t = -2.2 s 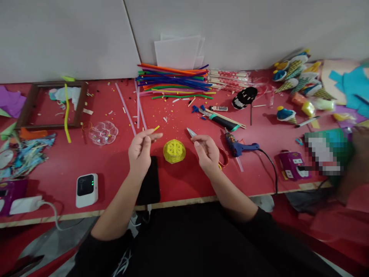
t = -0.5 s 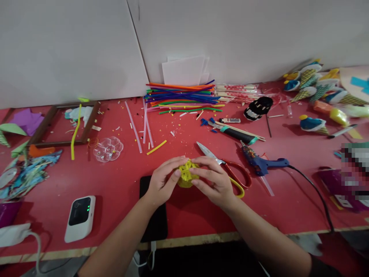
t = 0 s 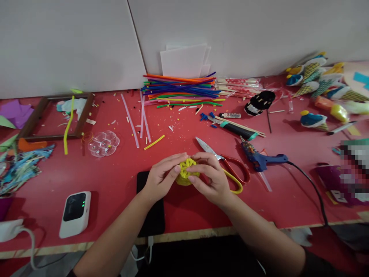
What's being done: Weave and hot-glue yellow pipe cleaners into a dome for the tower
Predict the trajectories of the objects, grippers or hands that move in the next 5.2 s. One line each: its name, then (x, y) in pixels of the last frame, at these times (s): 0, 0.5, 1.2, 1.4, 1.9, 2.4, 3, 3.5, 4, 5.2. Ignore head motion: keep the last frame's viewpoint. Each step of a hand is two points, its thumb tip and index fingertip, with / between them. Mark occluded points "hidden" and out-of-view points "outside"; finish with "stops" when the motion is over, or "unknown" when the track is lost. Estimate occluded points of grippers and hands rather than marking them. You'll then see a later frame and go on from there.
yellow pipe-cleaner tower: (186, 171) (186, 172) (187, 169) (187, 169) (185, 185) (183, 165) (182, 167) (180, 167) (167, 149) (181, 138)
long yellow pipe cleaner: hidden hidden hidden hidden hidden hidden hidden (163, 97) (174, 37) (197, 132)
left hand: (180, 169)/(189, 158) (180, 168)/(190, 158) (189, 185)/(187, 156) (191, 189)/(184, 153) (182, 171)/(186, 159) (185, 177)/(181, 156) (184, 173)/(173, 149) (187, 175)/(180, 155) (160, 134)/(161, 131) (194, 135)/(183, 104)
right hand: (190, 177)/(185, 172) (189, 177)/(185, 167) (190, 180)/(191, 158) (188, 179)/(188, 156) (196, 171)/(192, 161) (214, 154)/(208, 161) (186, 104)/(184, 104) (166, 103)/(167, 96) (186, 39)/(182, 38) (206, 137)/(192, 141)

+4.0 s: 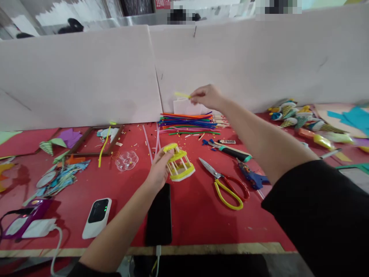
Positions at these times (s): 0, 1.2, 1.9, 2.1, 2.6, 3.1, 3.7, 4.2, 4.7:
yellow pipe-cleaner tower: (178, 162) (188, 149) (189, 146) (190, 145) (190, 146) (191, 149) (190, 152) (190, 154) (190, 149)
long yellow pipe cleaner: (184, 95) (196, 145) (198, 146) (199, 146) (201, 149) (202, 153) (202, 154) (202, 149) (199, 149)
left hand: (175, 150)/(174, 150) (195, 148)/(189, 132) (196, 151)/(193, 128) (193, 154)/(192, 128) (188, 156)/(196, 130) (185, 158)/(201, 133) (182, 156)/(192, 141) (182, 149)/(193, 142) (183, 141)/(184, 141)
right hand: (192, 96)/(189, 96) (201, 149)/(193, 149) (202, 145)/(201, 149) (202, 146)/(200, 150) (206, 151)/(203, 152) (205, 155)/(203, 155) (208, 155)/(201, 156) (201, 157)/(198, 149) (197, 158)/(197, 149)

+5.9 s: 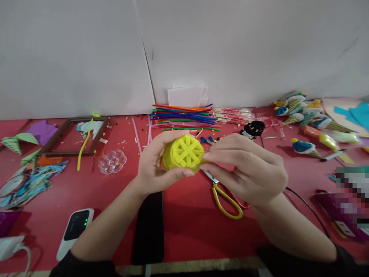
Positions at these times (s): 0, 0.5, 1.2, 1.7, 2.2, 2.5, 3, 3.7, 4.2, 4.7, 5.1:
yellow pipe-cleaner tower: (184, 154) (184, 154) (183, 166) (185, 183) (185, 189) (186, 190) (184, 158) (183, 169) (184, 178) (187, 188) (191, 191)
long yellow pipe cleaner: (201, 162) (201, 160) (202, 163) (206, 170) (205, 173) (205, 173) (216, 123) (208, 159) stops
blue hot glue gun: hidden (278, 184) (278, 184) (278, 184) (278, 184) (278, 184) (278, 184) (259, 183) (316, 154) (235, 188) (229, 203)
left hand: (194, 182)/(188, 134) (200, 182)/(195, 136) (188, 198)/(194, 148) (185, 223)/(206, 170) (181, 228)/(211, 175) (184, 226)/(215, 177) (193, 164)/(188, 138) (191, 182)/(181, 158) (184, 179)/(181, 167) (190, 196)/(181, 172) (196, 202)/(188, 178)
right hand: (201, 163)/(203, 163) (196, 166)/(199, 165) (208, 162)/(201, 166) (203, 173)/(204, 171) (206, 173)/(207, 177) (203, 175)/(207, 177) (231, 126)/(225, 134) (268, 183)/(253, 170) (282, 162)/(280, 155) (224, 190)/(224, 191) (226, 204)/(221, 197)

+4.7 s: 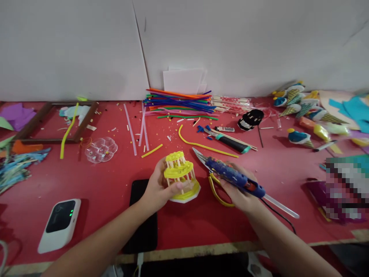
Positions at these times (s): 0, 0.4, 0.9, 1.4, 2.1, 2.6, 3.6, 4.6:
yellow pipe-cleaner tower: (181, 177) (185, 180) (185, 174) (177, 169) (183, 175) (185, 174) stops
blue hot glue gun: (232, 175) (226, 191) (232, 199) (234, 179) (279, 178) (268, 175) stops
left hand: (184, 184)/(175, 161) (191, 191)/(182, 167) (190, 192)/(179, 162) (188, 186)/(168, 156) (195, 192)/(184, 166) (195, 199)/(199, 172) (198, 197)/(195, 172) (196, 196)/(196, 172)
right hand: (219, 179)/(220, 180) (222, 192)/(217, 185) (225, 198)/(219, 190) (225, 183)/(222, 167) (291, 179)/(276, 174) (276, 166)/(263, 168) (207, 175)/(196, 173) (206, 175)/(196, 172)

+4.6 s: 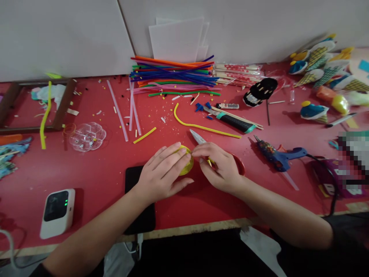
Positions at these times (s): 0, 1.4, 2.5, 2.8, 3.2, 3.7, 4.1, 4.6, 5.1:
yellow pipe-cleaner tower: (182, 160) (183, 166) (186, 180) (188, 178) (190, 179) (189, 179) (185, 180) (187, 186) (188, 184)
left hand: (191, 182)/(191, 158) (192, 183)/(184, 151) (190, 201)/(190, 163) (193, 201)/(190, 164) (194, 204)/(191, 167) (194, 205)/(192, 165) (182, 199)/(185, 163) (185, 205)/(191, 168) (185, 206)/(190, 168)
right hand: (203, 160)/(191, 158) (195, 174)/(192, 165) (203, 194)/(196, 173) (195, 188)/(193, 177) (196, 189)/(196, 179) (195, 187)/(195, 180) (203, 180)/(199, 180) (206, 182)/(199, 192) (204, 182)/(199, 191)

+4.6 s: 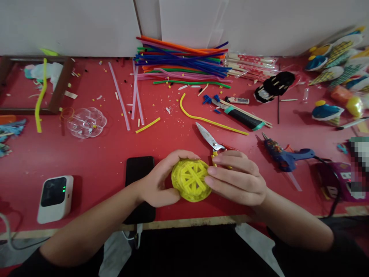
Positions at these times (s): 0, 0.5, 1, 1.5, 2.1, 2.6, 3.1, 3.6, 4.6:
yellow pipe-cleaner tower: (192, 180) (193, 178) (190, 158) (187, 149) (187, 155) (186, 157) (185, 147) (187, 150) (185, 158)
left hand: (188, 199)/(197, 162) (188, 200)/(197, 161) (190, 174)/(184, 143) (192, 165)/(180, 140) (192, 164)/(183, 138) (192, 164)/(183, 139) (190, 163)/(178, 136) (185, 166)/(178, 131) (169, 158)/(169, 132)
right hand: (212, 177)/(204, 187) (210, 176)/(204, 185) (208, 159)/(218, 137) (214, 143)/(200, 130) (154, 136)/(152, 115) (153, 139)/(152, 118) (194, 93)/(184, 108) (203, 159)/(195, 142) (198, 152)/(191, 152)

